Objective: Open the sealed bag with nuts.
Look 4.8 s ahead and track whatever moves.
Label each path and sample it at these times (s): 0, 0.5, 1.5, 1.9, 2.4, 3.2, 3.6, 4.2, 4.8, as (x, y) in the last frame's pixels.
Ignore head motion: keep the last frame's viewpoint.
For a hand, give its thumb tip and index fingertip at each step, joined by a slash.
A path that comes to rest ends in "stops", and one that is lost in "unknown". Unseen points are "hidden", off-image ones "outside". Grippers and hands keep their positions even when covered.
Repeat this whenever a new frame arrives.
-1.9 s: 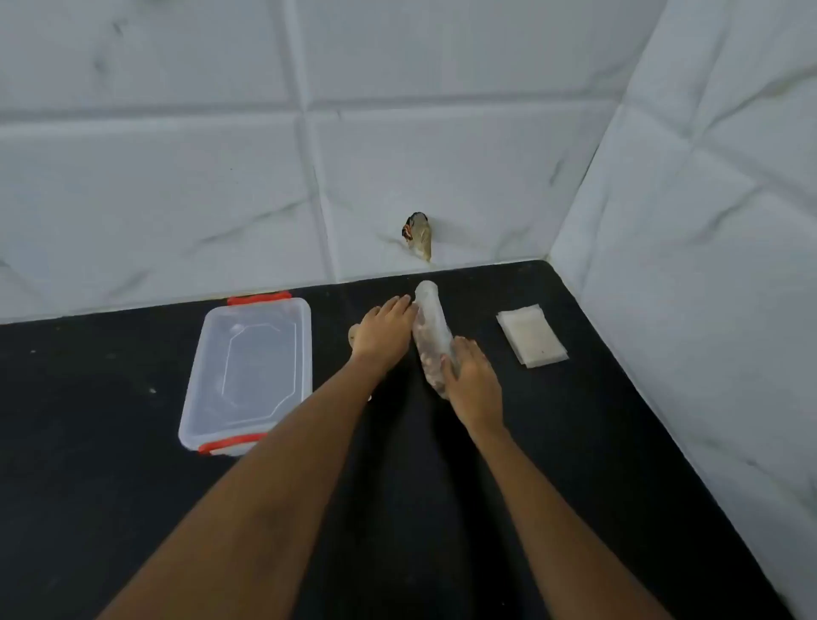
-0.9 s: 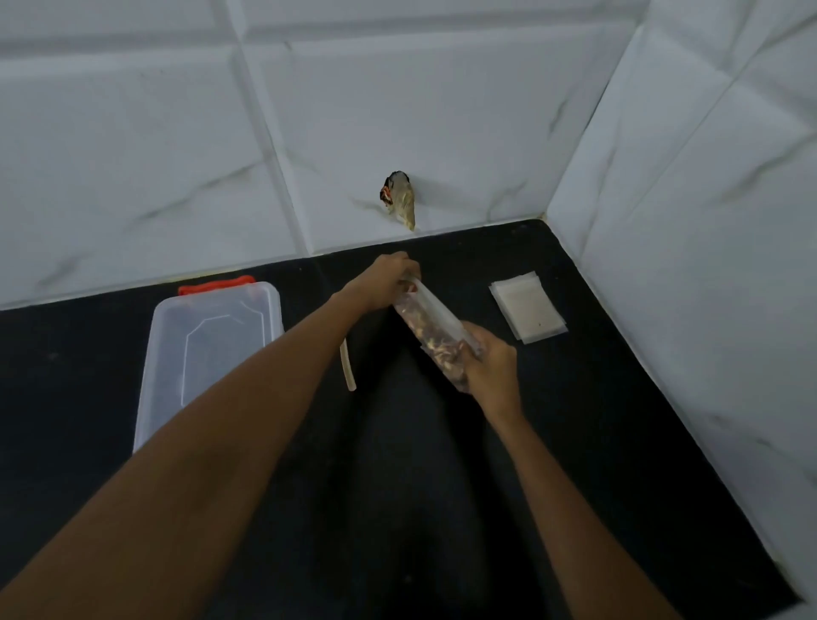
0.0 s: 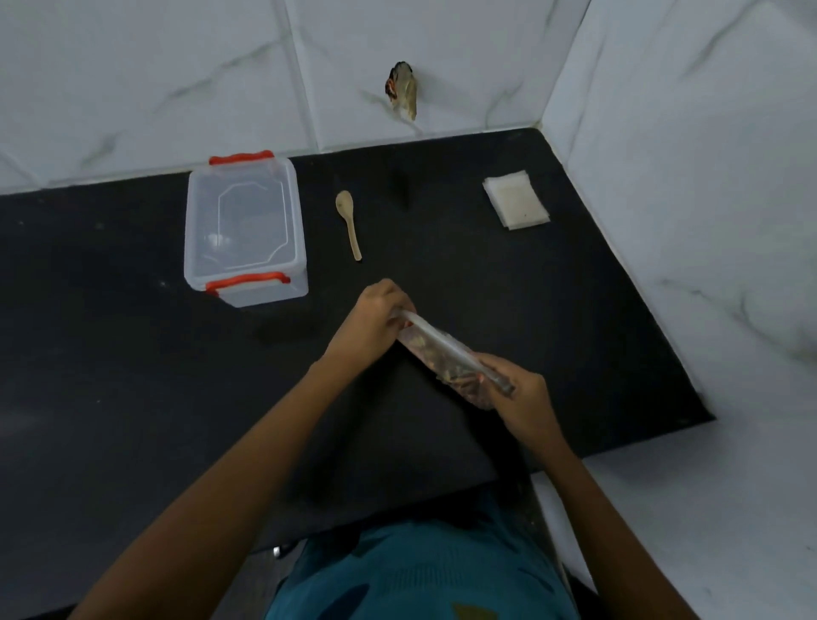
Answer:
clear zip bag of nuts with blue seal: (448, 359) (446, 374) (414, 362) (408, 359) (429, 375) (435, 373) (448, 360) (451, 356) (454, 356)
left hand: (398, 317)/(412, 308) (385, 343)/(401, 325) (424, 364)/(431, 361) (420, 352)/(413, 339) (420, 354)/(411, 334) (421, 361)/(424, 376) (404, 376)/(406, 401) (414, 354)/(367, 328) (382, 287)/(374, 274)
right hand: (482, 377)/(476, 349) (456, 365)/(454, 353) (425, 382)/(422, 360) (423, 368)/(420, 357) (420, 367)/(423, 368) (437, 346)/(436, 350) (500, 285)/(496, 279) (486, 279)/(483, 268) (537, 334)/(538, 325)

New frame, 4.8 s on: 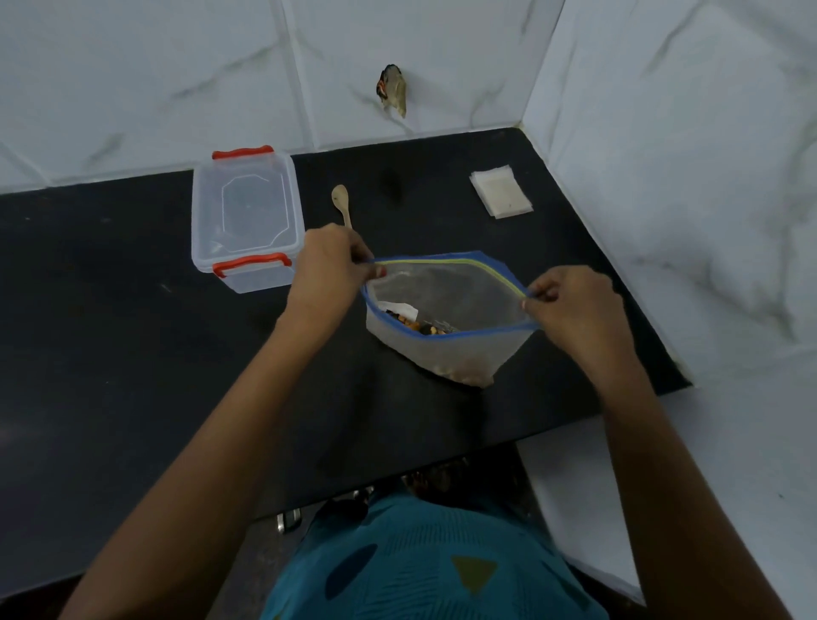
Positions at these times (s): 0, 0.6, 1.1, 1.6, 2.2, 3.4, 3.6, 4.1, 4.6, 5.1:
clear zip bag of nuts with blue seal: (447, 320) (435, 306) (438, 307) (437, 310) (437, 322) (437, 309) (440, 314) (444, 319) (446, 323) (454, 328)
left hand: (380, 256)/(371, 247) (370, 258)/(375, 287) (369, 277)/(380, 263) (367, 293)/(375, 275) (406, 312)/(393, 312) (474, 320)/(478, 324) (471, 321)/(477, 313) (468, 331)/(470, 313) (446, 332)/(447, 319) (364, 306)/(365, 305)
right hand: (521, 296)/(522, 289) (506, 263)/(495, 270) (507, 279)/(494, 266) (517, 285)/(512, 284) (513, 299)/(513, 290) (516, 310)/(512, 292) (520, 298)/(521, 287) (525, 302)/(525, 299) (533, 305)/(525, 293) (528, 293)/(534, 289)

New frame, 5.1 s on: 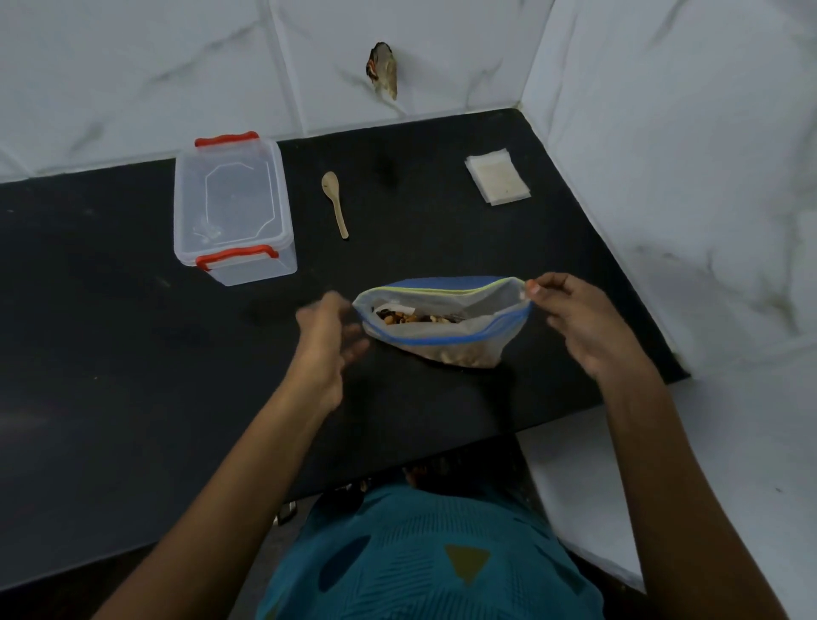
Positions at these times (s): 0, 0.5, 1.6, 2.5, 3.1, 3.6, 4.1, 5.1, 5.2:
clear zip bag of nuts with blue seal: (443, 322) (445, 325) (450, 337) (434, 296) (434, 302) (435, 304) (435, 302) (436, 330) (436, 329)
left hand: (350, 301)/(352, 299) (384, 283)/(378, 274) (382, 288)/(385, 309) (367, 282)/(373, 275) (367, 279)/(377, 272) (389, 297)/(392, 311) (383, 300)/(392, 291) (382, 289)/(390, 295) (385, 287)/(391, 301)
right hand: (520, 285)/(526, 281) (528, 298)/(525, 289) (518, 298)/(505, 303) (505, 288)/(503, 280) (507, 293)/(518, 278) (492, 287)/(503, 307) (499, 299)/(497, 292) (493, 295)/(490, 288) (497, 290)/(495, 288)

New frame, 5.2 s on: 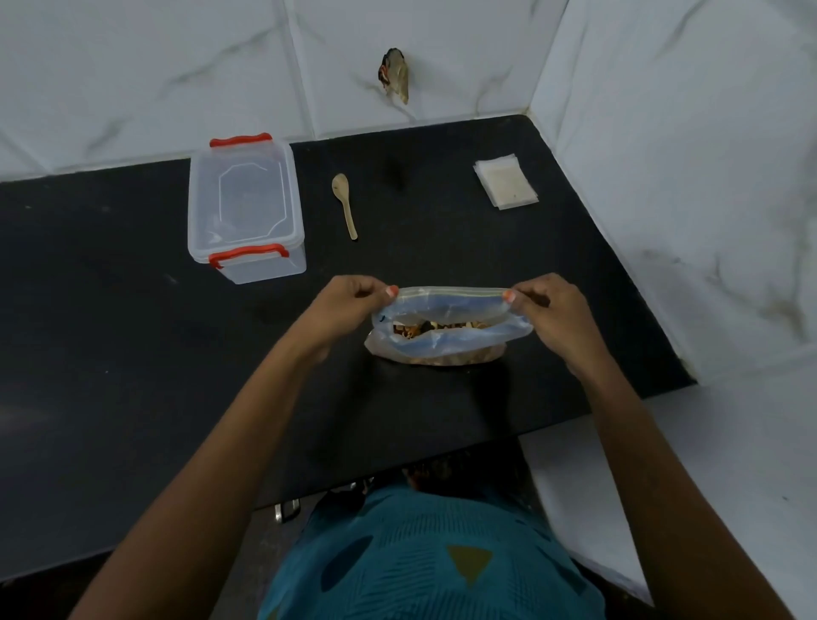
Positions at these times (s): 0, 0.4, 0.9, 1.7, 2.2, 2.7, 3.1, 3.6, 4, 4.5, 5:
left hand: (395, 287)/(400, 300) (393, 288)/(403, 288) (400, 313)/(389, 296) (396, 291)/(413, 299) (384, 299)/(398, 285) (392, 311)/(368, 320) (388, 316)/(396, 315) (382, 312)/(395, 306) (374, 316)/(386, 314) (388, 309)/(382, 292) (390, 305)/(389, 286)
right hand: (505, 291)/(503, 290) (504, 290)/(490, 302) (494, 308)/(504, 284) (513, 310)/(498, 314) (508, 295)/(497, 294) (495, 300)/(524, 300) (504, 319)/(504, 311) (507, 321)/(523, 315) (511, 304)/(505, 297) (487, 306)/(492, 279) (502, 294)/(491, 304)

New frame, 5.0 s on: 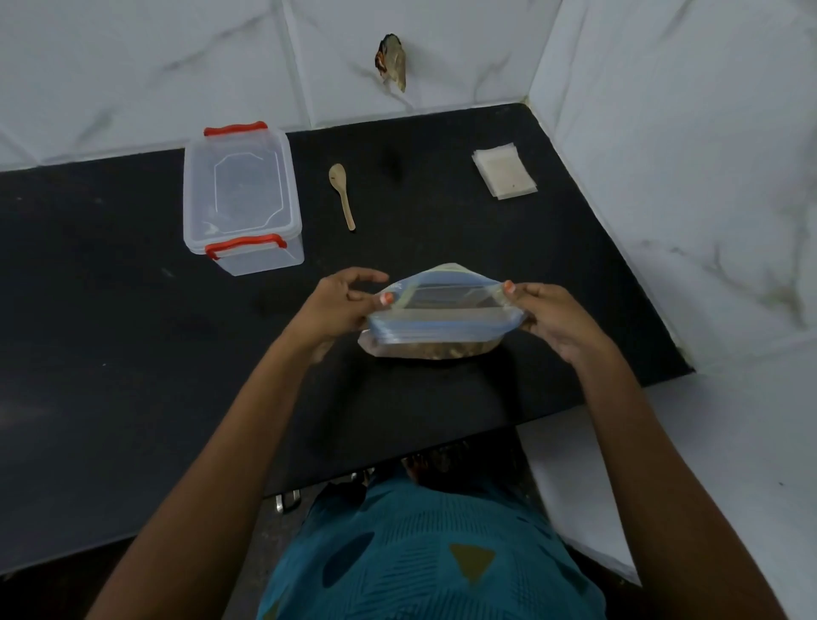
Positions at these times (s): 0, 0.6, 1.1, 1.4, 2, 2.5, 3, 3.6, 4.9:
left hand: (389, 295)/(388, 276) (384, 289)/(379, 284) (382, 309)/(383, 288) (382, 310)/(384, 315) (390, 323)/(403, 323) (383, 318)/(405, 307) (402, 343)/(390, 338) (375, 301)/(380, 287) (389, 293)/(394, 291)
right hand: (502, 284)/(490, 294) (492, 293)/(474, 294) (500, 293)/(495, 295) (503, 301)/(510, 315) (500, 323)/(495, 318) (498, 320)/(507, 305) (490, 315)/(498, 309) (514, 303)/(513, 297) (504, 296)/(492, 293)

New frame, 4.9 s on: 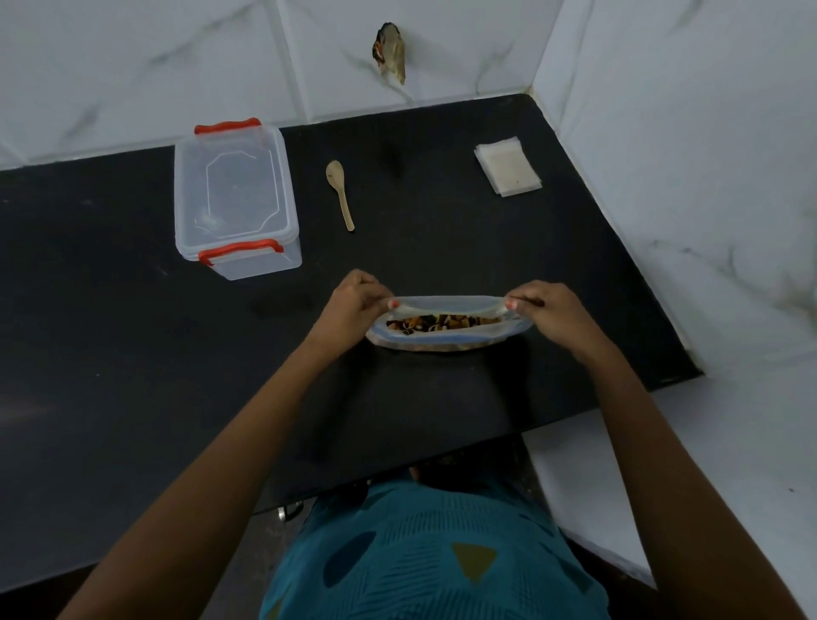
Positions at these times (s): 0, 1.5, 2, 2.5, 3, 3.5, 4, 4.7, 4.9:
left hand: (391, 299)/(396, 296) (390, 342)/(392, 340) (385, 328)/(397, 321) (383, 321)/(397, 321) (403, 330)/(390, 323) (396, 331)/(393, 316) (393, 320)/(406, 328) (388, 312)/(391, 315) (384, 314)/(398, 325)
right hand: (509, 300)/(497, 297) (513, 342)/(513, 337) (508, 334)/(516, 321) (495, 314)/(518, 320) (488, 338)/(486, 324) (499, 347)/(490, 328) (500, 321)/(523, 308) (516, 319)/(507, 312) (511, 325)/(496, 328)

